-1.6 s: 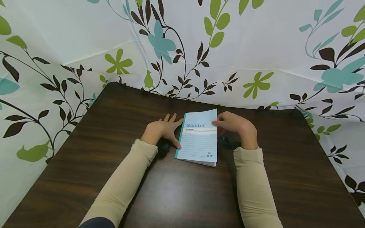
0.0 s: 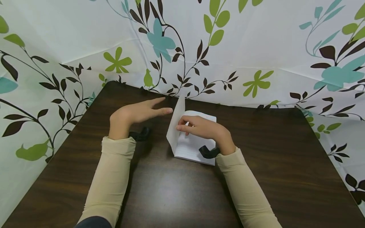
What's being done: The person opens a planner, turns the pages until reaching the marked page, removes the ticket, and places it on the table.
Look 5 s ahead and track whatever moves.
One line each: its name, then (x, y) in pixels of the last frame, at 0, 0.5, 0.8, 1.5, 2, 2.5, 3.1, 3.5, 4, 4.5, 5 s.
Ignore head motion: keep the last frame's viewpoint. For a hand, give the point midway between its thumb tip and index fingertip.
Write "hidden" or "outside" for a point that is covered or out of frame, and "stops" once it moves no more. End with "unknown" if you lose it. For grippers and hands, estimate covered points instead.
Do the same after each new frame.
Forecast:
light blue Gambit notebook: (189, 138) (182, 134) (179, 133) (179, 134) (179, 134) (180, 136) (180, 137) (180, 136) (181, 135) (186, 136) (186, 136)
left hand: (166, 103) (153, 110) (142, 117) (143, 125) (143, 127) (144, 130) (144, 130) (144, 129) (144, 130) (148, 130) (149, 130)
right hand: (176, 130) (182, 129) (192, 131) (198, 131) (202, 127) (203, 125) (205, 124) (208, 119) (212, 116) (215, 119) (215, 121)

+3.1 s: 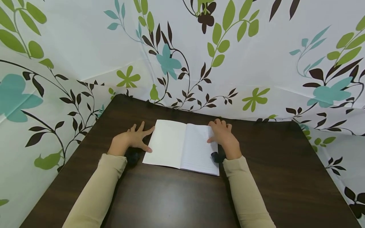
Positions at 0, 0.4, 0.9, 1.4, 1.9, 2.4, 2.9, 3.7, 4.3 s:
left hand: (150, 139) (150, 139) (151, 140) (154, 139) (155, 140) (154, 140) (156, 140) (155, 130) (158, 134)
right hand: (207, 134) (210, 130) (213, 127) (217, 130) (217, 132) (213, 128) (203, 128) (180, 144) (180, 146)

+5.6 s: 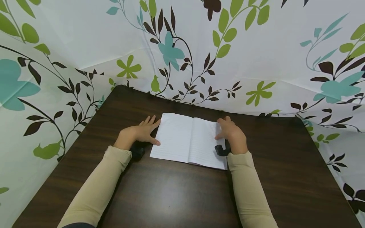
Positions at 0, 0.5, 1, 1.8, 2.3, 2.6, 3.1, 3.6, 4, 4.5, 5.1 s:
right hand: (216, 130) (216, 129) (217, 128) (212, 127) (194, 120) (185, 119) (174, 122) (175, 126) (183, 125) (204, 127) (215, 128)

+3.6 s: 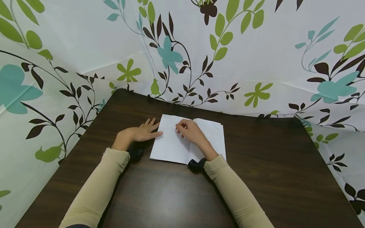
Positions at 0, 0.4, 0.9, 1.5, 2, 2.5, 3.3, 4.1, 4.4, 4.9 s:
right hand: (174, 128) (183, 127) (204, 128) (214, 129) (216, 127) (220, 126) (218, 123) (220, 120) (220, 118) (219, 135)

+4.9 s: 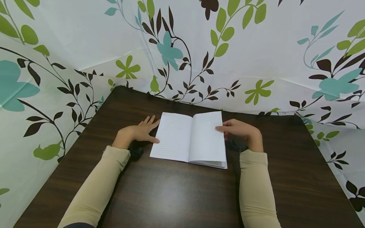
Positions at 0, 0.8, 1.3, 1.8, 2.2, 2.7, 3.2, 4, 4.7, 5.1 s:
right hand: (219, 133) (211, 123) (191, 119) (177, 122) (171, 127) (168, 130) (189, 120) (217, 143) (217, 139) (216, 137)

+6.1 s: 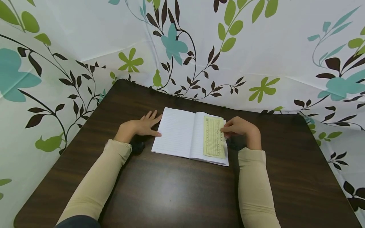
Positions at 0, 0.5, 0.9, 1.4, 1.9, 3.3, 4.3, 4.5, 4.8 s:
pale yellow paper ticket: (214, 137) (211, 139) (226, 130) (246, 144) (251, 143) stops
right hand: (221, 133) (218, 132) (236, 126) (256, 137) (263, 134) (219, 137) (222, 138) stops

